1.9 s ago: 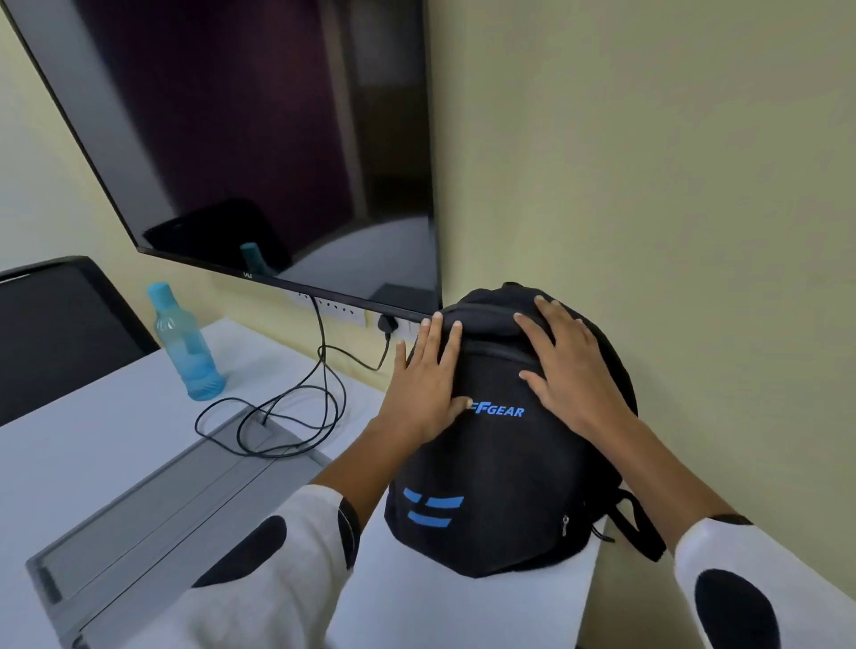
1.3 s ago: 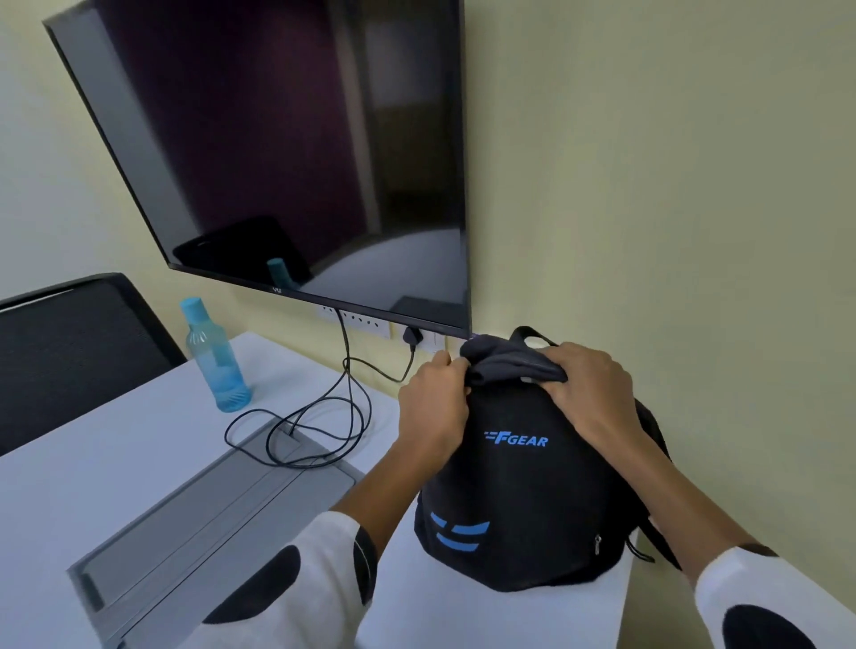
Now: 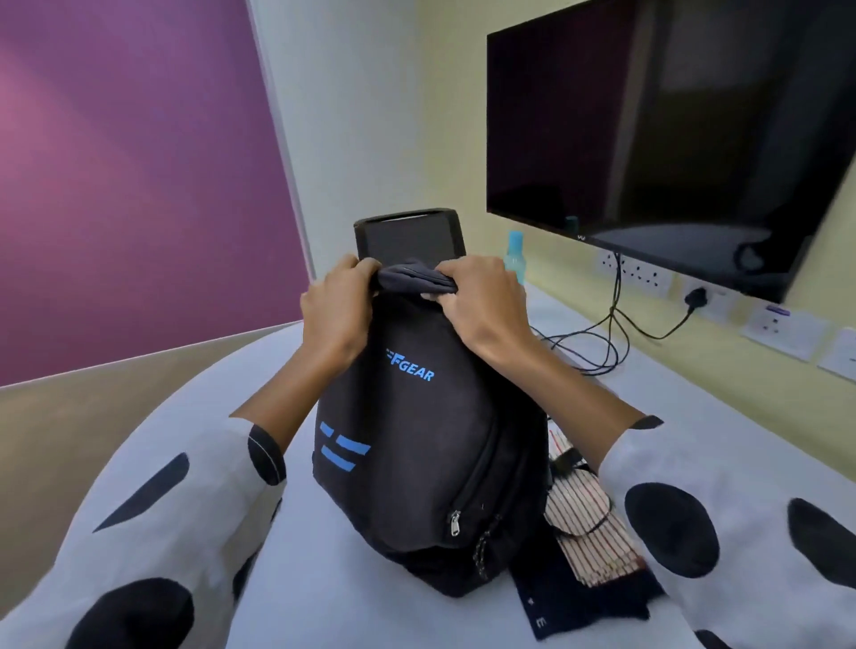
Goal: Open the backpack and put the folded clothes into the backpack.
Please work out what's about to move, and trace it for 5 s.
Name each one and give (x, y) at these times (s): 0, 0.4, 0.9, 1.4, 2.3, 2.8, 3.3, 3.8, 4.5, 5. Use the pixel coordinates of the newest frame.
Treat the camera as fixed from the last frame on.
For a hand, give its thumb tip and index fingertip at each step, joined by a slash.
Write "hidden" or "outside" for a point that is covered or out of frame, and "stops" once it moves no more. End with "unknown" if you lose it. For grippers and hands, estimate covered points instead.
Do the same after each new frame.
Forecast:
black backpack with blue logo: (428, 428) (358, 519) (355, 517) (396, 485) (383, 486) (367, 497) (321, 503) (334, 541) (331, 579) (327, 587)
left hand: (355, 289)/(369, 273) (269, 408)/(267, 380) (431, 575)/(369, 510) (364, 528)/(371, 513) (330, 539)/(300, 506) (321, 508)/(313, 499) (200, 499)/(209, 464) (317, 431)/(319, 426) (381, 425)/(338, 416) (343, 441)/(333, 444)
right hand: (424, 292)/(434, 301) (323, 381)/(330, 390) (340, 422)/(353, 368) (444, 576)/(430, 573) (372, 518)/(364, 519) (334, 382)/(337, 383) (349, 353)/(354, 361) (345, 387)/(351, 393) (353, 393)/(359, 401) (370, 403)/(376, 409)

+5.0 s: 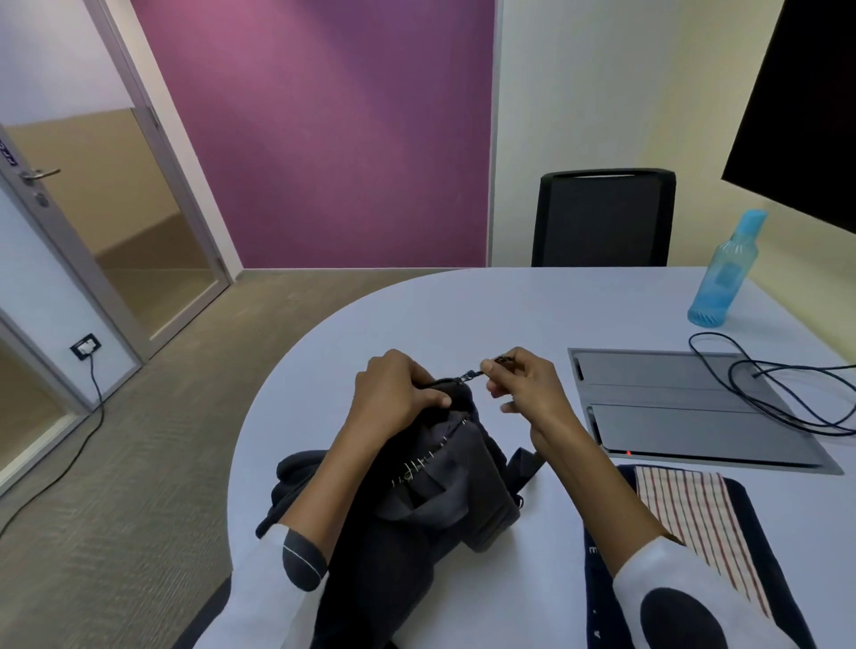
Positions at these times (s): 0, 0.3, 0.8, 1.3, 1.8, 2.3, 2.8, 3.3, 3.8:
black backpack with blue logo: (401, 506) (388, 482) (358, 460) (454, 450) (473, 495) (485, 515) (494, 502) stops
folded navy and striped clothes: (693, 542) (693, 542) (693, 542) (693, 542) (693, 542) (693, 542) (693, 542) (722, 577) (726, 552)
left hand: (448, 390)/(439, 390) (413, 345)/(416, 342) (340, 323)/(343, 309) (470, 357)/(473, 353) (487, 475)/(474, 441) (421, 377)/(413, 413) (420, 381)/(408, 417) (428, 382)/(411, 418) (433, 386)/(421, 420)
right hand: (487, 365)/(491, 372) (480, 385)/(481, 390) (471, 394)/(474, 391) (492, 345)/(486, 342) (494, 471)/(517, 368) (560, 542)/(583, 443) outside/(695, 543) outside/(670, 592) (655, 607)/(660, 542)

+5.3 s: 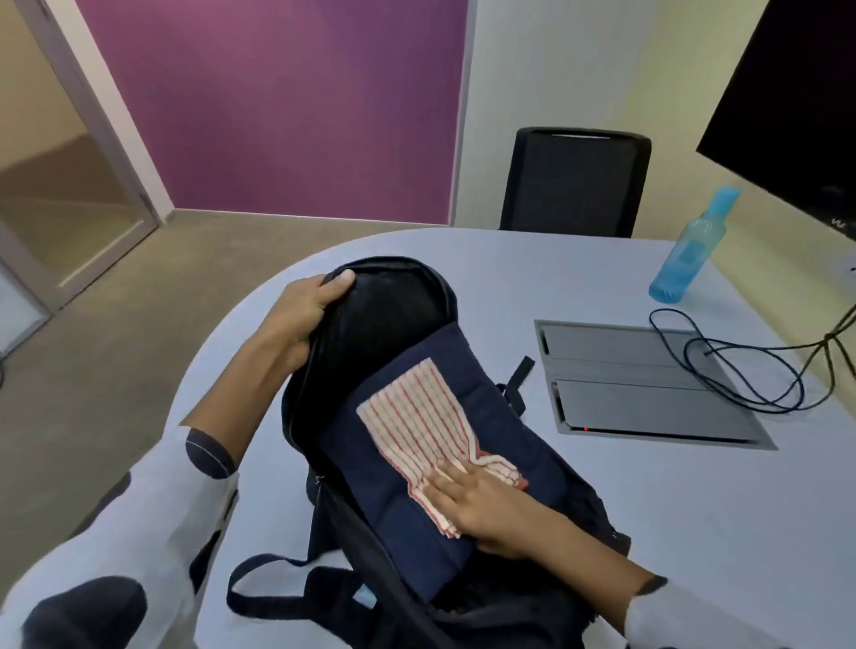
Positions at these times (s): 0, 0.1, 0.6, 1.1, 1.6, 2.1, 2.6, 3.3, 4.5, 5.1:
black backpack with blue logo: (421, 468) (428, 468) (433, 468) (429, 447) (440, 495) (463, 504) (484, 533) (466, 512) (472, 514) (471, 503)
folded navy and striped clothes: (431, 448) (435, 455) (434, 491) (430, 499) (452, 511) stops
left hand: (354, 274)/(364, 282) (367, 272)/(379, 282) (407, 237)/(423, 245) (403, 260)/(419, 261) (389, 290)/(400, 289) (439, 321)/(437, 293) (465, 334)/(473, 323) (460, 324)/(461, 309) (467, 329)/(465, 316) (462, 325)/(465, 310)
right hand: (491, 546)/(439, 487) (477, 530)/(435, 489) (438, 596)/(415, 529) (390, 507)/(397, 432) (477, 472)/(493, 452) (574, 483)/(607, 501) (563, 431)/(558, 430) (509, 396)/(497, 394) (528, 411)/(516, 404) (505, 400)/(507, 404)

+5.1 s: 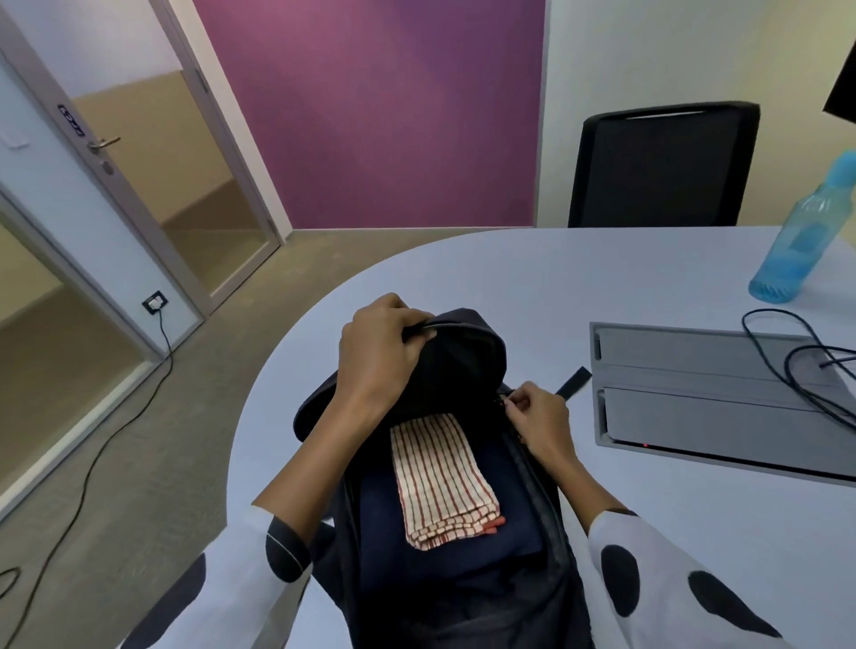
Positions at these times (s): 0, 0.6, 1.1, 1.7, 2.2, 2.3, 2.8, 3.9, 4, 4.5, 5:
black backpack with blue logo: (448, 495) (452, 499) (442, 493) (442, 472) (445, 490) (442, 495) (445, 509) (418, 486) (411, 491) (399, 484) (409, 485)
left hand: (426, 319)/(434, 306) (535, 380)/(530, 369) (526, 385)/(524, 402) (531, 369)/(529, 392) (511, 346)/(517, 367) (516, 350)/(521, 367) (501, 358)/(507, 378) (459, 359)/(467, 366) (461, 363)/(469, 370) (464, 384)/(473, 389) (441, 377)/(454, 376)
right hand: (514, 400)/(516, 405) (545, 380)/(540, 381) (540, 405)/(527, 375) (535, 394)/(522, 392) (526, 410)/(503, 383) (521, 419)/(496, 395) (540, 400)/(514, 393) (532, 405)/(515, 396) (523, 414)/(500, 396) (515, 414)/(488, 401) (530, 419)/(500, 400)

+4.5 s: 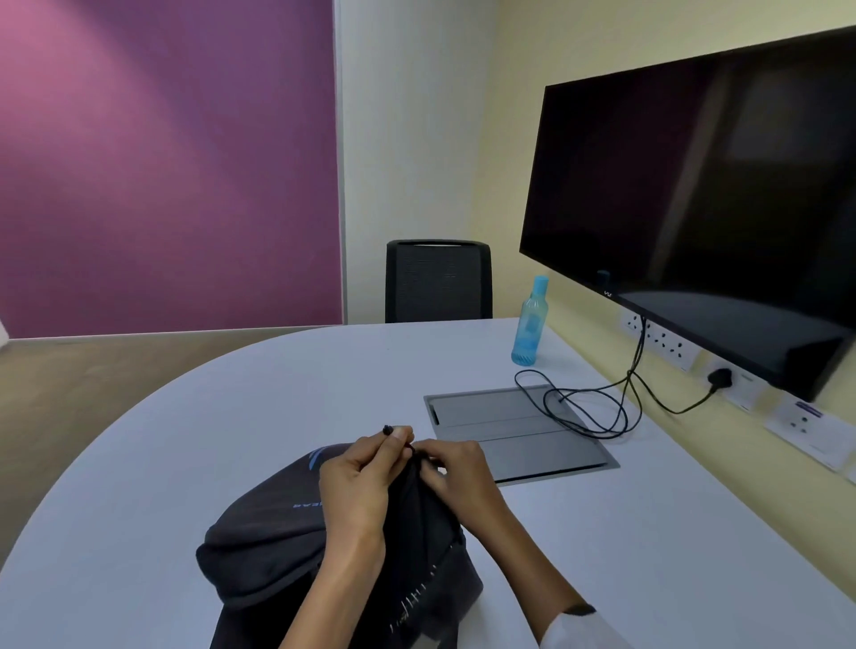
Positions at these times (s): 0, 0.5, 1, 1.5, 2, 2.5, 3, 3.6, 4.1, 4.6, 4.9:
black backpack with blue logo: (348, 551) (353, 551) (354, 548) (355, 545) (347, 554) (345, 560) (360, 540) (359, 555) (362, 550) (378, 551) (382, 550)
left hand: (405, 433)/(414, 433) (382, 433)/(391, 430) (382, 431)/(390, 430) (352, 434)/(363, 431) (339, 439)/(349, 436) (309, 443)/(319, 442) (251, 477)/(260, 479) (334, 547)/(321, 542) (305, 531)/(304, 528) (257, 563)/(257, 560) (274, 565)/(274, 564)
right hand: (423, 461)/(400, 457) (433, 462)/(407, 454) (426, 450)/(411, 440) (436, 438)/(421, 429) (425, 434)/(405, 433) (371, 494)/(361, 461) (388, 467)/(387, 456) (372, 510)/(360, 487) (336, 526)/(329, 518) (388, 529)/(381, 518) (411, 532)/(402, 520)

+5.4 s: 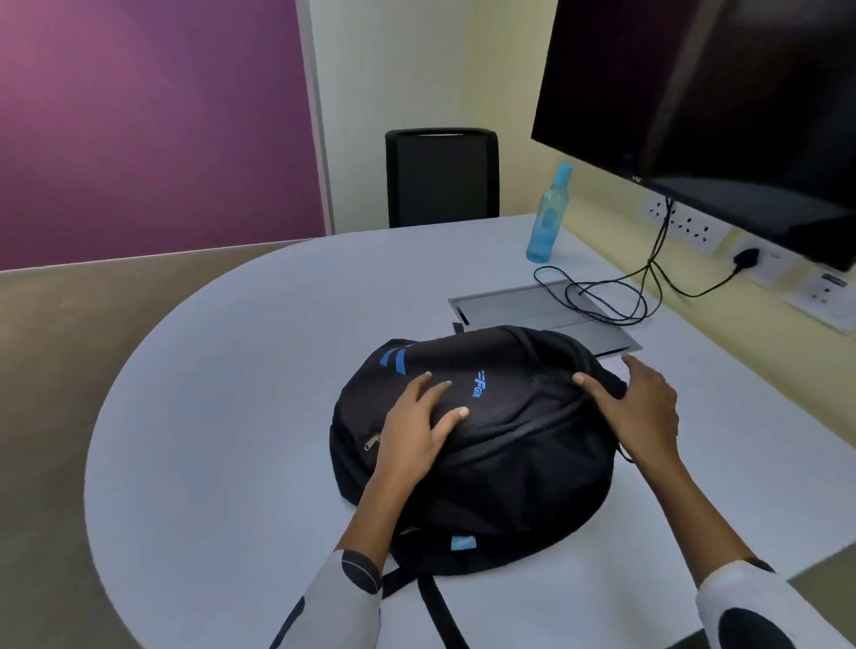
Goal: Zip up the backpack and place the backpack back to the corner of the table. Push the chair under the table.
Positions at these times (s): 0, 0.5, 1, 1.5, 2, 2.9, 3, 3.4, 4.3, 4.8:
black backpack with blue logo: (475, 439) (460, 429) (519, 390) (682, 352) outside outside outside outside outside outside
left hand: (465, 407)/(451, 380) (494, 408)/(482, 409) (553, 354)/(551, 338) (715, 358)/(714, 320) (787, 395)/(818, 344) (828, 384)/outside (829, 384)/outside (807, 446)/(812, 385) outside outside
right hand: (576, 376)/(623, 362) (541, 409)/(561, 422) (599, 304)/(597, 314) (754, 249)/(750, 231) outside outside outside (807, 488)/(836, 415) outside outside

